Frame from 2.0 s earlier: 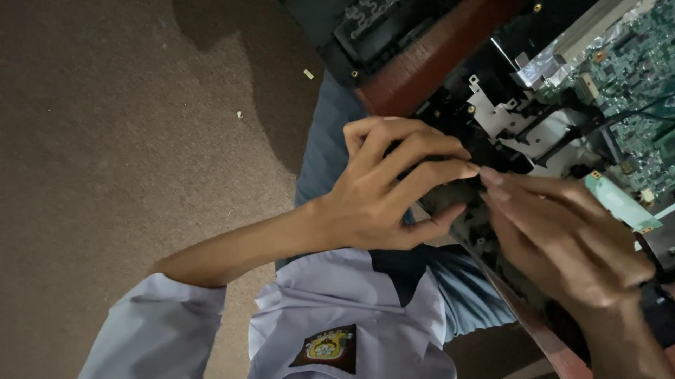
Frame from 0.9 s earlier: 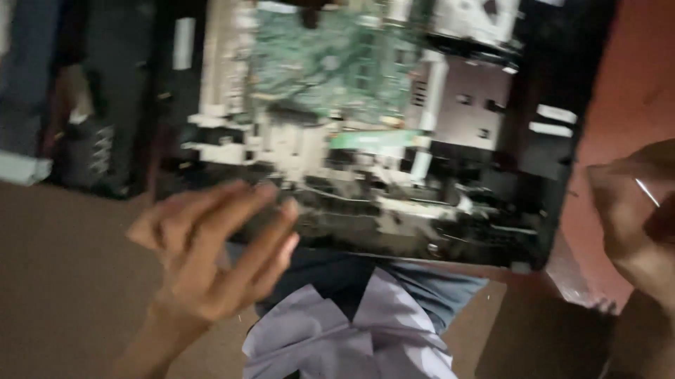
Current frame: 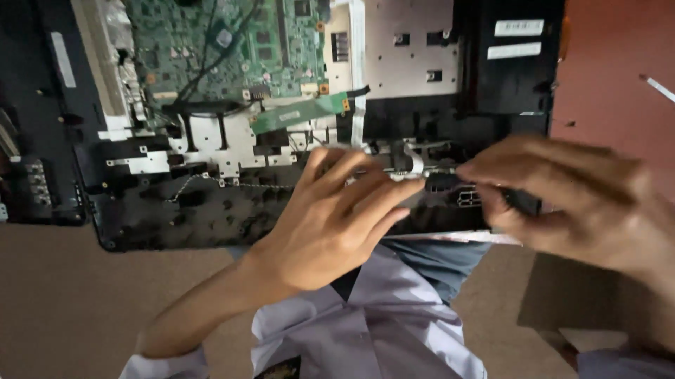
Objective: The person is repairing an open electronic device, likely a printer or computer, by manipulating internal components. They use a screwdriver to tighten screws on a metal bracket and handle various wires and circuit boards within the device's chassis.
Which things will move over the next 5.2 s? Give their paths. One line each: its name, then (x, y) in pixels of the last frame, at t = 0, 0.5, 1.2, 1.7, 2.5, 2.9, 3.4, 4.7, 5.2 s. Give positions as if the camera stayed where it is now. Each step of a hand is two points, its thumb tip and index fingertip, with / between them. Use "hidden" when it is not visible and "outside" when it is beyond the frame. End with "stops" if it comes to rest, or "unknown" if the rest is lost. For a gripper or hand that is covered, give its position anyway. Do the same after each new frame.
thin twisted black-and-white wire: (258, 186) (271, 187) (272, 186) (272, 185) (259, 197) stops
left hand: (406, 207)/(414, 183) (417, 199)/(428, 173) (416, 211)/(429, 171) (411, 240)/(416, 187) outside outside (125, 206)/(87, 144) outside unknown
right hand: (476, 208)/(465, 175) (492, 198)/(441, 178) (458, 182)/(456, 185) (456, 175)/(465, 184) (220, 80)/(166, 63) (195, 58)/(166, 82) (182, 26)/(149, 35) (256, 64)/(239, 38) (258, 146)/(251, 140)

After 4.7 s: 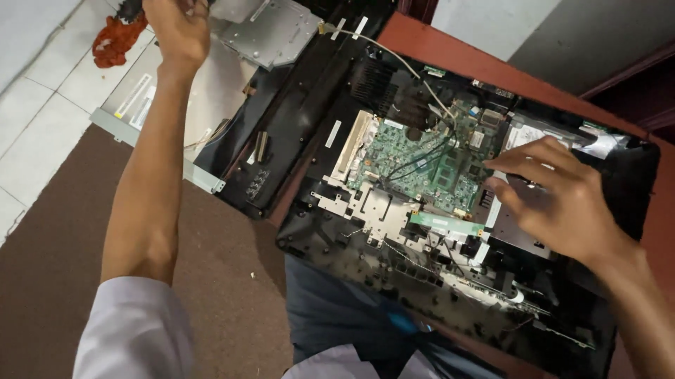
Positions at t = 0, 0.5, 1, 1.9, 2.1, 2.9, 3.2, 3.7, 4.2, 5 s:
narrow green circuit board: (446, 224) (445, 218) (446, 216) (461, 223) (460, 225) (460, 227) (457, 233) (410, 231) (405, 291) (383, 239)
thin twisted black-and-white wire: (409, 260) (409, 260) (409, 260) (415, 267) (414, 265) (398, 254) (398, 256) (398, 255) (389, 255) (385, 256)
right hand: (489, 184)/(487, 170) (446, 222)/(441, 217) (455, 225)/(440, 211) (471, 217)/(467, 210) (473, 220)/(469, 212) (477, 223)/(474, 213) (469, 232)/(462, 217) (422, 233)/(417, 215) (425, 297)/(399, 259) (396, 244)/(392, 235)

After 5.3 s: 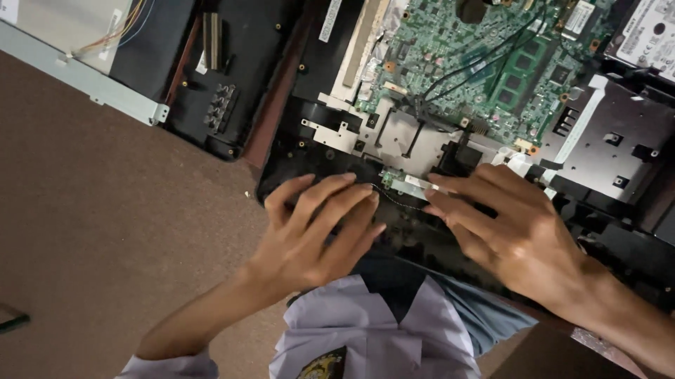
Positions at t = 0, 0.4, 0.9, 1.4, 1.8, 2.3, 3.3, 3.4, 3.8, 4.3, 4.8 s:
narrow green circuit board: (411, 186) (418, 179) (423, 176) (420, 178) (423, 178) (439, 181) (442, 178) (441, 179) (443, 179) (442, 179) (461, 186)
left hand: (385, 224)/(374, 203) (385, 183)/(406, 160) (381, 164)/(414, 147) (381, 163)/(412, 147) (387, 171)/(415, 142) (384, 166)/(412, 144) (387, 167)/(414, 141) (386, 167)/(413, 142) (388, 169)/(417, 141) (386, 166)/(416, 141) (428, 214)/(445, 191)
right hand: (448, 213)/(433, 205) (447, 201)/(424, 191) (440, 204)/(438, 194) (443, 205)/(439, 197) (453, 205)/(437, 195) (457, 220)/(473, 182) (462, 202)/(477, 198) (465, 202)/(475, 198) (463, 207)/(478, 200) (465, 203)/(476, 197) (464, 210)/(477, 194)

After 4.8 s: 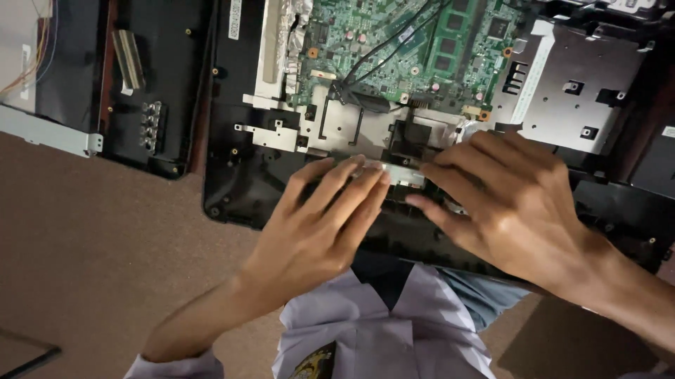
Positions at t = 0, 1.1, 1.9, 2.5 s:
narrow green circuit board: (395, 174) (529, 211) hidden hidden
left hand: (373, 206)/(385, 180) (571, 338)/(607, 315) outside outside
right hand: (411, 196)/(424, 176) outside outside outside

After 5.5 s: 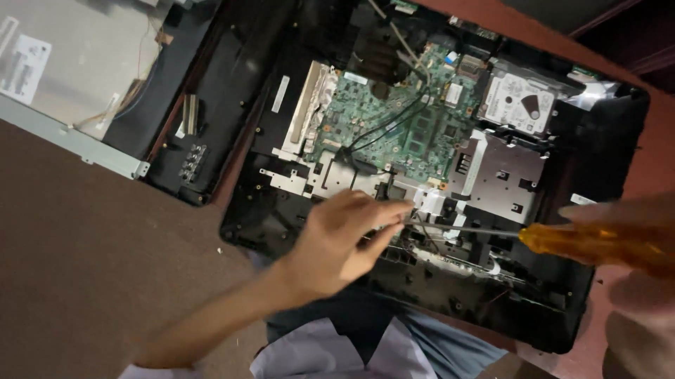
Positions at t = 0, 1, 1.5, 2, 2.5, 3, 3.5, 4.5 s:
narrow green circuit board: hidden (337, 202) (334, 202) (336, 209) (341, 222) hidden hidden hidden
orange-handled screwdriver: (575, 241) (537, 234) (530, 229) (519, 211) (491, 219) (488, 244) (479, 252) (468, 252)
left hand: (402, 225)/(405, 207) (388, 230)/(416, 205) (388, 227)/(414, 203) (426, 232)/(439, 187) (509, 235)/(486, 116) (494, 270)/(483, 150) (470, 264)/(474, 147) (475, 271)/(472, 170)
right hand: (586, 250)/(582, 196) (532, 248)/(526, 212) (534, 243)/(525, 204) (539, 247)/(571, 153) (498, 269)/(502, 146) (470, 285)/(475, 192) (470, 333)/(450, 208) (436, 322)/(485, 221)

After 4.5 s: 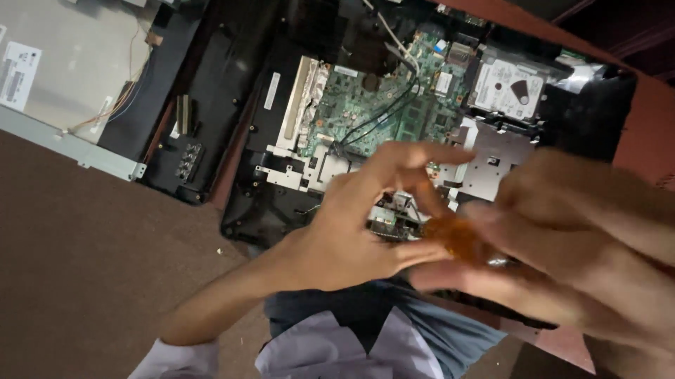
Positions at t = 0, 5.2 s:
left hand: (465, 256)/(458, 159) (279, 209)/(279, 171)

